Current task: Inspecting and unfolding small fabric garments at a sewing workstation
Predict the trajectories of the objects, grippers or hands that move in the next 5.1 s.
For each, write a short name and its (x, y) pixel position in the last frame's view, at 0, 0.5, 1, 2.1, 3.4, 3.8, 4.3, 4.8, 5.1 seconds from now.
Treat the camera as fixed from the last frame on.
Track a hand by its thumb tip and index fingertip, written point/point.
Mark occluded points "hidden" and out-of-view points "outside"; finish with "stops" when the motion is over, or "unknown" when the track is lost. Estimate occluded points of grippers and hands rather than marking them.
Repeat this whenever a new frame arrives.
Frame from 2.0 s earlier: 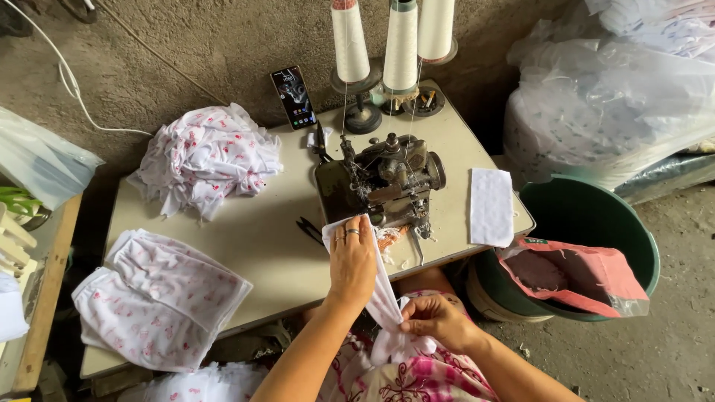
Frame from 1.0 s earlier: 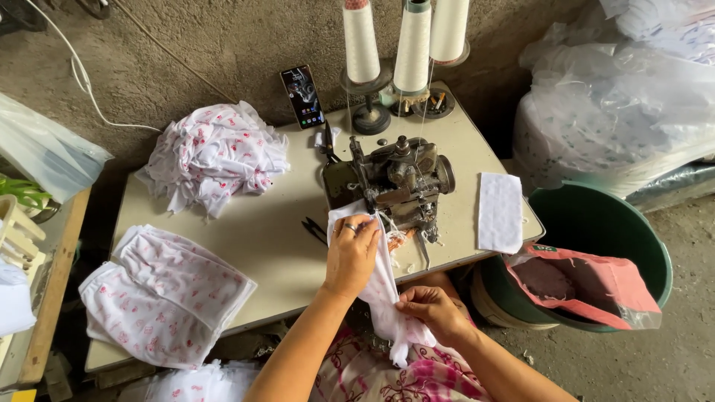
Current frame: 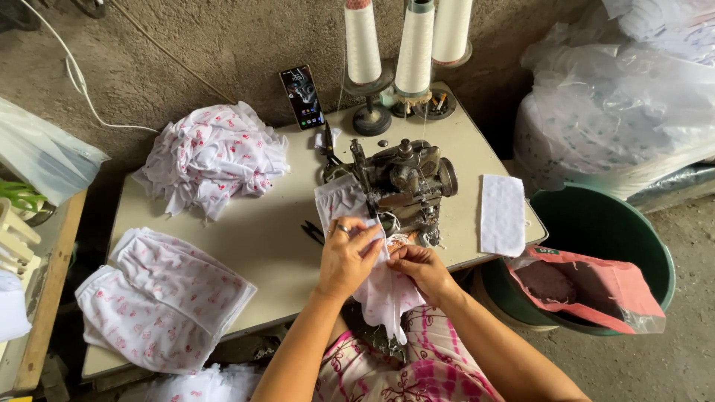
white pink-print baby pants: (378, 274) (370, 254) (370, 249) (379, 255) (368, 254) (359, 225) (366, 221) (372, 238) (369, 236)
left hand: (381, 241)/(379, 229) (377, 231)/(347, 194) (365, 317)/(362, 313) (433, 334)/(437, 324) (334, 234)/(334, 242) (390, 241)/(381, 226) (395, 238)/(387, 222) (391, 240)/(387, 227) (388, 244)/(385, 228)
right hand: (385, 262)/(388, 261) (391, 258)/(392, 262) (414, 314)/(415, 314) (446, 336)/(452, 332) (425, 322)/(429, 317) (434, 319)/(440, 317) (436, 321)/(431, 304) (404, 312)/(410, 311) (398, 301)/(402, 301)

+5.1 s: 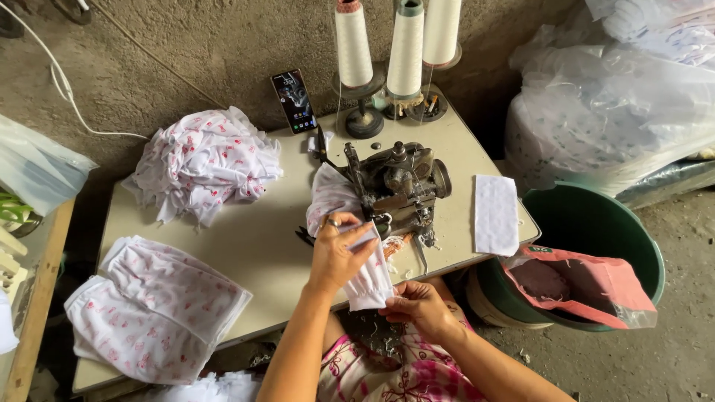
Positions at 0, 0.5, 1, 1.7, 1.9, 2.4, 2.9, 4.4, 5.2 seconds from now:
white pink-print baby pants: (357, 237) (347, 229) (334, 214) (314, 207) (300, 265) (396, 337) (366, 335) hidden (44, 349)
left hand: (376, 244)/(372, 228) (349, 207)/(342, 187) (327, 173)/(325, 175) (280, 162)/(276, 154) (265, 204)/(260, 189) (394, 332)/(392, 313) (359, 365)/(345, 358) outside (140, 377)/(134, 382)
right hand: (387, 301)/(392, 300) (384, 273)/(394, 268) (373, 244)/(370, 238) (370, 241)/(368, 226) (368, 249)/(373, 236) (391, 235)/(394, 236) (411, 228)/(413, 229) (230, 290)/(221, 287) (232, 288)/(224, 279)

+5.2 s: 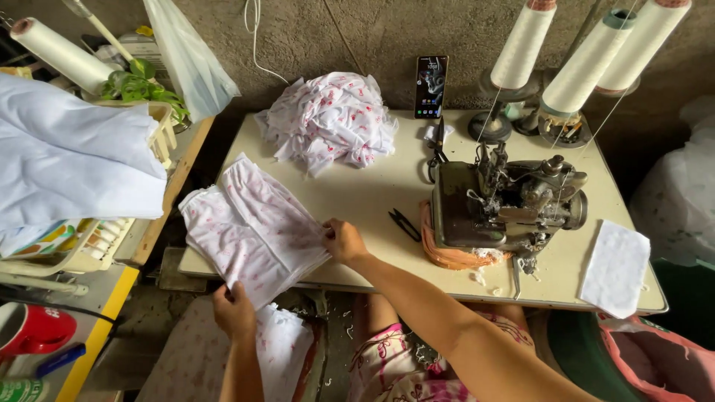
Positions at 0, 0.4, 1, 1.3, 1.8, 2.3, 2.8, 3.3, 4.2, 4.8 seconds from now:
white pink-print baby pants: (255, 229) (293, 246) stops
white pink-print baby pants: hidden hidden hidden hidden (353, 275) (331, 252) (394, 270) (490, 369) (485, 328) (533, 329)
white pink-print baby pants: hidden hidden hidden (344, 79) (418, 188) (659, 343) (499, 388) outside stops
left hand: (236, 284)/(228, 285) (322, 184)/(322, 179) (305, 125)/(311, 123) (299, 27)/(301, 19) (353, 133)/(354, 114) (345, 266)/(335, 259) (378, 257)/(380, 238) (460, 336)/(477, 320) (414, 293)/(423, 289) outside
right hand: (326, 240)/(321, 230) (376, 290)/(373, 266) (400, 291)/(395, 268) (403, 293)/(396, 273) (410, 216)/(446, 177) (700, 301)/(703, 307) (485, 395)/(469, 359) (505, 357)/(503, 313) (541, 306)/(549, 297) (524, 272)/(532, 270)

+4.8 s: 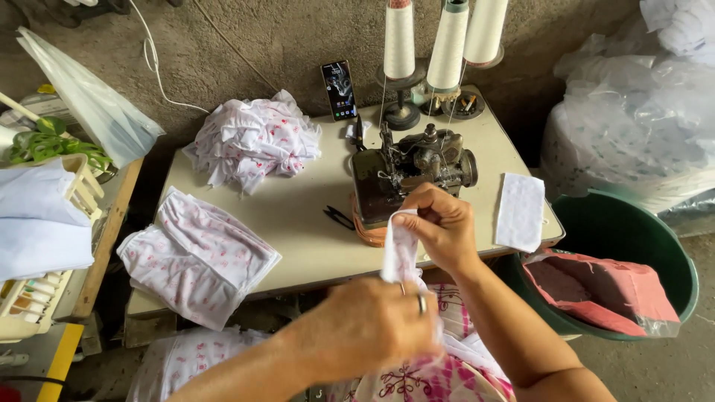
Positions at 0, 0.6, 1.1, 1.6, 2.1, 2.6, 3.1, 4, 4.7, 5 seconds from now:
white pink-print baby pants: (402, 262) (366, 264) (338, 268) (319, 271) (345, 253) (392, 278) (410, 268) (396, 259) (390, 246) (390, 238)
left hand: (426, 340)/(418, 318) (377, 219)/(372, 211) (350, 206)/(353, 209) (299, 217)/(297, 216) (329, 196)/(329, 189) (394, 207)/(388, 200) (397, 229)/(399, 198) (401, 217)/(399, 198) (401, 219)/(397, 209) (402, 213)/(378, 179)
right hand: (396, 220)/(404, 217) (370, 267)/(384, 259) (361, 268)/(366, 261) (365, 275)/(364, 271) (386, 290)/(389, 286) (403, 308)/(410, 310) (433, 298)/(428, 298) (410, 276)/(411, 275) (403, 237)/(405, 240) (407, 241)/(411, 250)

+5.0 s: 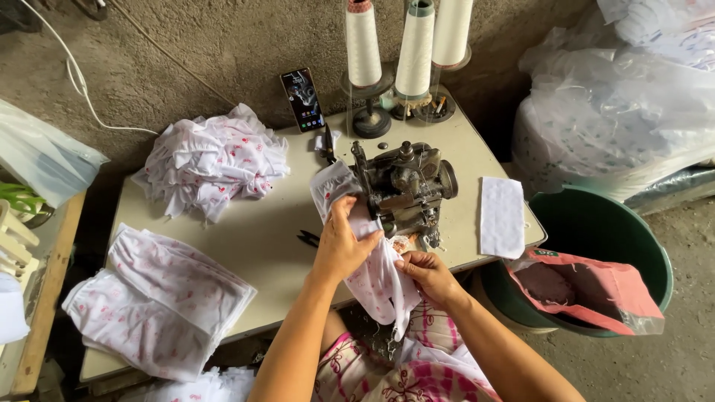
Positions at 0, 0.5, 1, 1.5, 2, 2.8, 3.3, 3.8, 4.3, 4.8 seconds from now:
white pink-print baby pants: (373, 262) (367, 249) (371, 252) (375, 251) (377, 252) (366, 260) (375, 252) (379, 250) (359, 229) (353, 220)
left hand: (383, 235)/(355, 201) (392, 312)/(385, 311) (416, 325)/(408, 324) (438, 336)/(442, 326) (392, 278)/(417, 259) (333, 246)/(329, 250) (381, 246)/(375, 231) (395, 237)/(384, 222) (391, 248)/(388, 234) (388, 244)/(384, 231)
right hand: (391, 263)/(395, 272) (414, 306)/(408, 308) (433, 319)/(433, 306) (446, 328)/(440, 334) (445, 314)/(445, 297) (426, 328)/(426, 323) (428, 326)/(427, 324) (447, 319)/(443, 318) (396, 307)/(394, 307) (390, 280)/(392, 271)

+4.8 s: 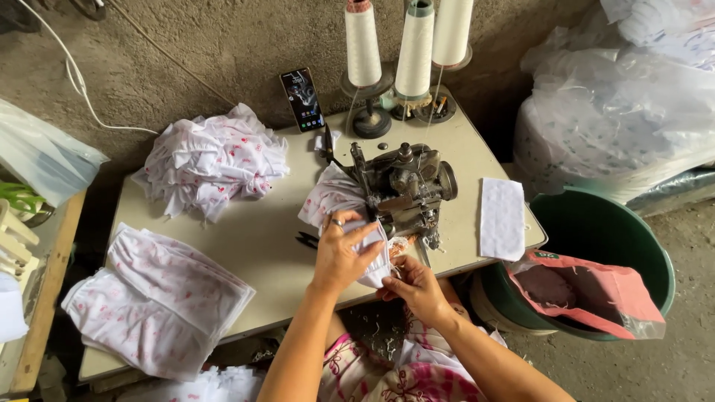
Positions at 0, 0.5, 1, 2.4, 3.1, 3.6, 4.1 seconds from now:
white pink-print baby pants: (346, 218) (353, 226) (343, 200) (374, 283) (376, 346) (324, 388) outside
left hand: (381, 242)/(377, 229) (336, 186)/(337, 176) (322, 154)/(317, 151) (300, 360)/(289, 359) (342, 338)/(350, 333) (371, 386)/(379, 377) (314, 331)/(318, 317)
right hand: (383, 278)/(385, 269) (377, 251)/(376, 246) (378, 245)/(373, 232) (419, 222)/(420, 228) (372, 300)/(332, 276) (367, 395)/outside (321, 397)/(301, 382)

